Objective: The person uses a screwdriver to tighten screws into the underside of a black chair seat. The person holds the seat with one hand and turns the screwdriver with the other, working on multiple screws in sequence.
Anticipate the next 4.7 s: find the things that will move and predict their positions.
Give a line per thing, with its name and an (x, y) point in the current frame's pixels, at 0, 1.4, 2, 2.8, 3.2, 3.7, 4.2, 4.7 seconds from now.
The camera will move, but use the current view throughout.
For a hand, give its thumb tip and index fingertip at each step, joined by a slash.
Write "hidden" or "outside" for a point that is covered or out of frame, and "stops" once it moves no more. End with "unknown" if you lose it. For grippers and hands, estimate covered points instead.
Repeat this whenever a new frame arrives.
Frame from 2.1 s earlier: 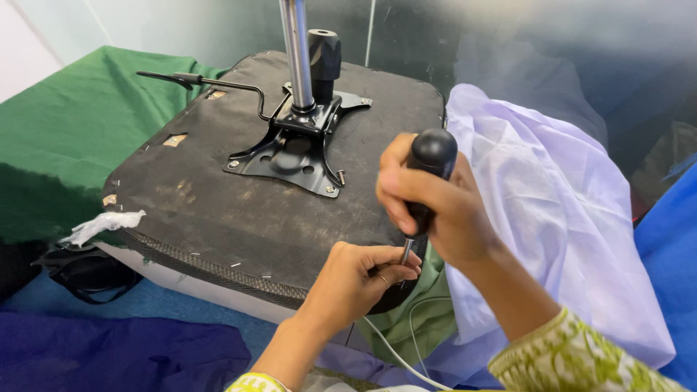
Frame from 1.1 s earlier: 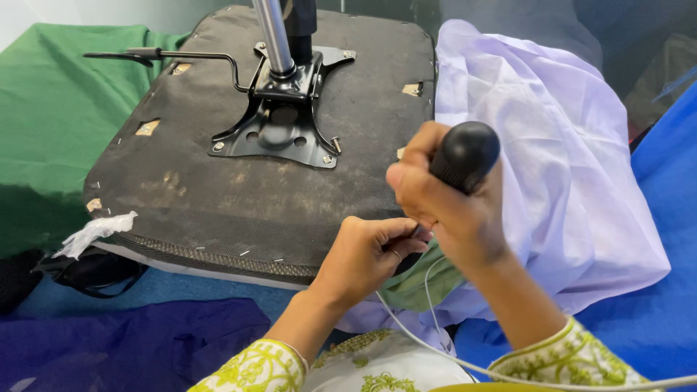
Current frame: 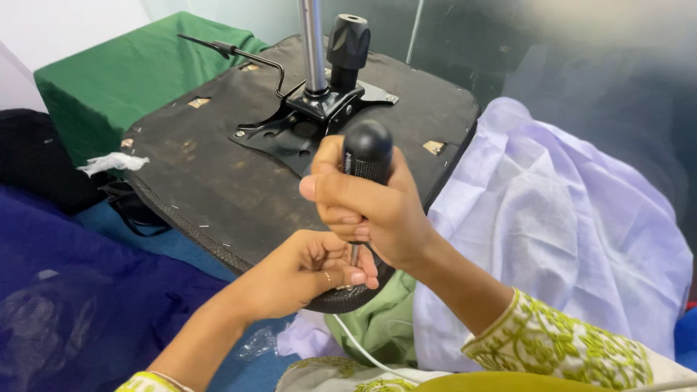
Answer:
black-handled screwdriver: (364, 180) (355, 196) (353, 194) (349, 199) (352, 201) (344, 180) (375, 186) (406, 208)
left hand: (365, 275)/(374, 278) (357, 275)/(373, 273) (359, 270)/(374, 250) (353, 284)/(375, 272) (358, 274)/(370, 282) (354, 271)/(363, 269) (361, 277)/(365, 274) (362, 287)/(367, 278)
right hand: (309, 179)/(336, 189) (308, 224)/(341, 225) (312, 195)/(339, 208) (342, 233)/(309, 172) (296, 229)/(331, 210) (337, 177)/(342, 152) (358, 173)/(346, 163) (456, 111)/(407, 231)

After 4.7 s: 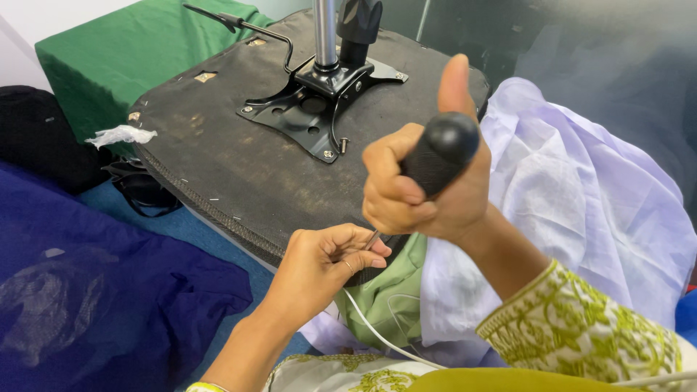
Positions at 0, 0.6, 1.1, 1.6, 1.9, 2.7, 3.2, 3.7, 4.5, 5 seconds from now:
black-handled screwdriver: (428, 169) (405, 169) (397, 159) (386, 135) (371, 182) (384, 141) (390, 150) (429, 135) (416, 158) (371, 191)
left hand: (376, 256)/(381, 248) (379, 253)/(382, 242) (371, 252)/(377, 237) (371, 246)/(373, 233) (363, 257)/(369, 248) (367, 254)/(373, 246) (374, 258)/(381, 250) (374, 255)/(380, 234) (374, 257)/(380, 242) (361, 262)/(360, 248)
right hand: (485, 64)/(429, 192) (366, 178)/(376, 184) (360, 136)/(377, 139) (365, 130)/(370, 125) (319, 212)/(337, 208) (339, 138)/(365, 155) (343, 169)/(367, 178) (395, 110)/(417, 135) (382, 182)/(407, 177) (308, 222)/(339, 228)

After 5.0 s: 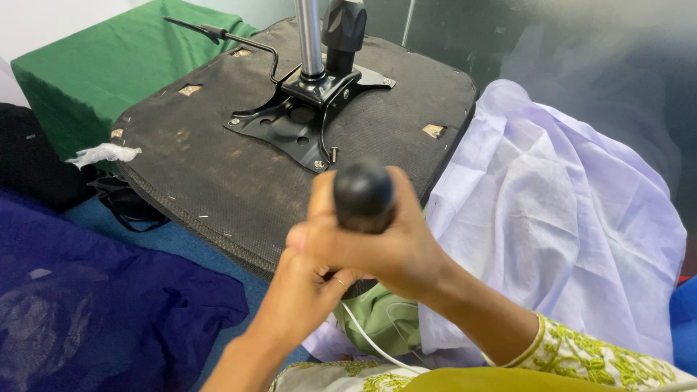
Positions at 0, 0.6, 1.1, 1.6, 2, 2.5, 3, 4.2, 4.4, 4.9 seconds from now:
black-handled screwdriver: (363, 207) (381, 165) (357, 152) (359, 165) (347, 173) (379, 176) (375, 144) (365, 154) (382, 161) (385, 146)
left hand: (356, 273)/(354, 259) (363, 264)/(358, 249) (355, 266)/(364, 258) (366, 263)/(377, 269) (363, 263)/(371, 262) (366, 264)/(375, 258) (365, 257)/(368, 244) (364, 265)/(364, 251) (363, 269)/(365, 254) (367, 265)/(364, 246)
right hand: (301, 240)/(332, 245) (330, 167)/(355, 188) (359, 124)/(356, 102) (312, 172)/(313, 168) (351, 202)/(340, 140) (333, 182)/(363, 199) (367, 136)/(355, 125) (332, 150)/(348, 136) (338, 175)/(361, 165) (356, 141)/(368, 125)

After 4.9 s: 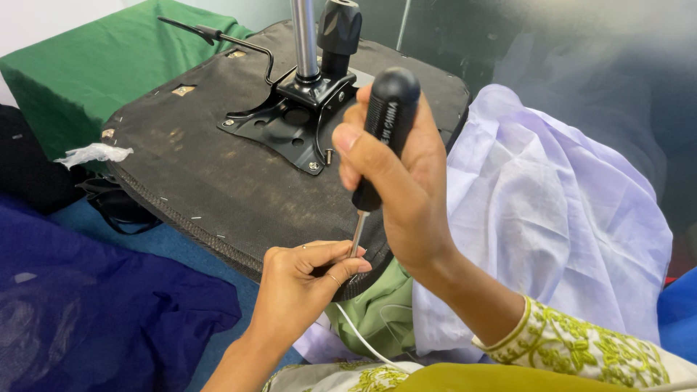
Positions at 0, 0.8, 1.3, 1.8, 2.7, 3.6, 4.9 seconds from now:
black-handled screwdriver: (381, 147) (386, 178) (387, 161) (332, 138) (399, 151) (377, 152) (348, 161)
left hand: (361, 265)/(359, 246) (365, 275)/(359, 258) (362, 269)/(359, 256) (352, 268)/(360, 246) (353, 257)/(369, 249) (344, 244)/(369, 231) (357, 259)/(363, 250)
right hand: (353, 141)/(364, 126) (333, 201)/(357, 196) (348, 177)/(358, 165) (320, 164)/(323, 122) (375, 213)/(366, 151) (371, 202)/(365, 138) (344, 221)/(340, 159)

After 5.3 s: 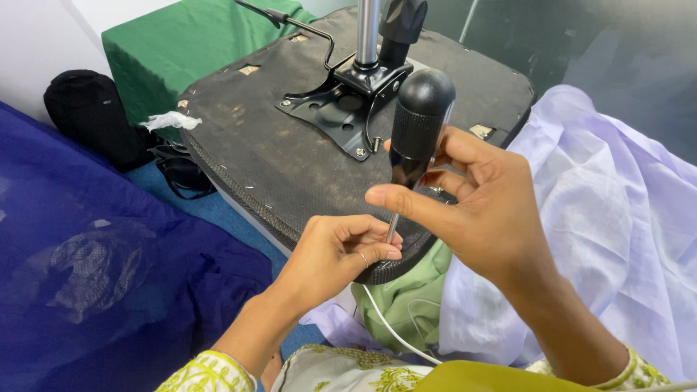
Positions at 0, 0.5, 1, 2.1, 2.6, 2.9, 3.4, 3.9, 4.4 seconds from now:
black-handled screwdriver: (414, 142) (403, 153) (429, 162) (403, 154) (393, 145) (410, 139) (398, 140) (417, 159) (376, 151)
left hand: (391, 248)/(396, 238) (391, 252)/(399, 244) (394, 257)/(401, 242) (385, 256)/(383, 249) (382, 257)/(382, 247) (389, 247)/(397, 245) (392, 253)/(384, 245) (386, 250)/(395, 238) (394, 247)/(394, 217)
right hand: (382, 198)/(392, 146) (388, 213)/(387, 173) (392, 221)/(388, 178) (384, 214)/(388, 167) (369, 198)/(378, 172) (386, 194)/(388, 158) (380, 198)/(405, 123) (359, 198)/(368, 153) (368, 207)/(406, 121)

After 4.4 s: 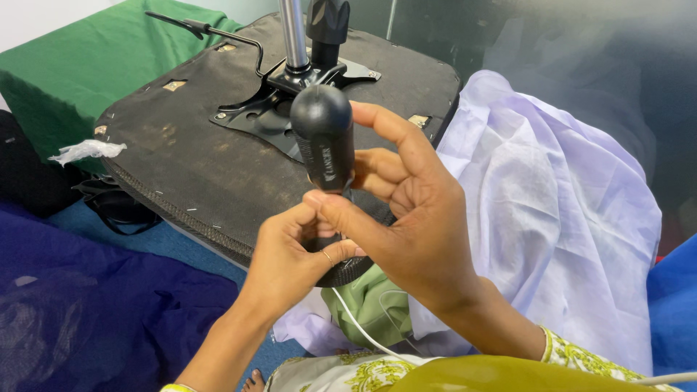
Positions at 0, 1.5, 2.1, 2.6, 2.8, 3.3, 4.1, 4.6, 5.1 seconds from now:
black-handled screwdriver: (327, 152) (339, 129) (342, 139) (363, 148) (389, 143) (375, 164) (327, 145) (358, 141) (353, 139)
left hand: (360, 244)/(356, 215) (356, 249)/(356, 237) (352, 247)/(357, 235) (354, 250)/(358, 235) (354, 257)/(357, 237) (348, 259)/(355, 241) (344, 245)/(350, 246) (345, 246)/(350, 242) (347, 248)/(353, 239)
right hand: (327, 208)/(351, 121) (333, 191)/(334, 128) (352, 188)/(334, 131) (298, 184)/(338, 164) (325, 206)/(361, 158) (318, 219)/(353, 191) (291, 162)/(309, 169) (335, 187)/(346, 125) (323, 179)/(351, 114)

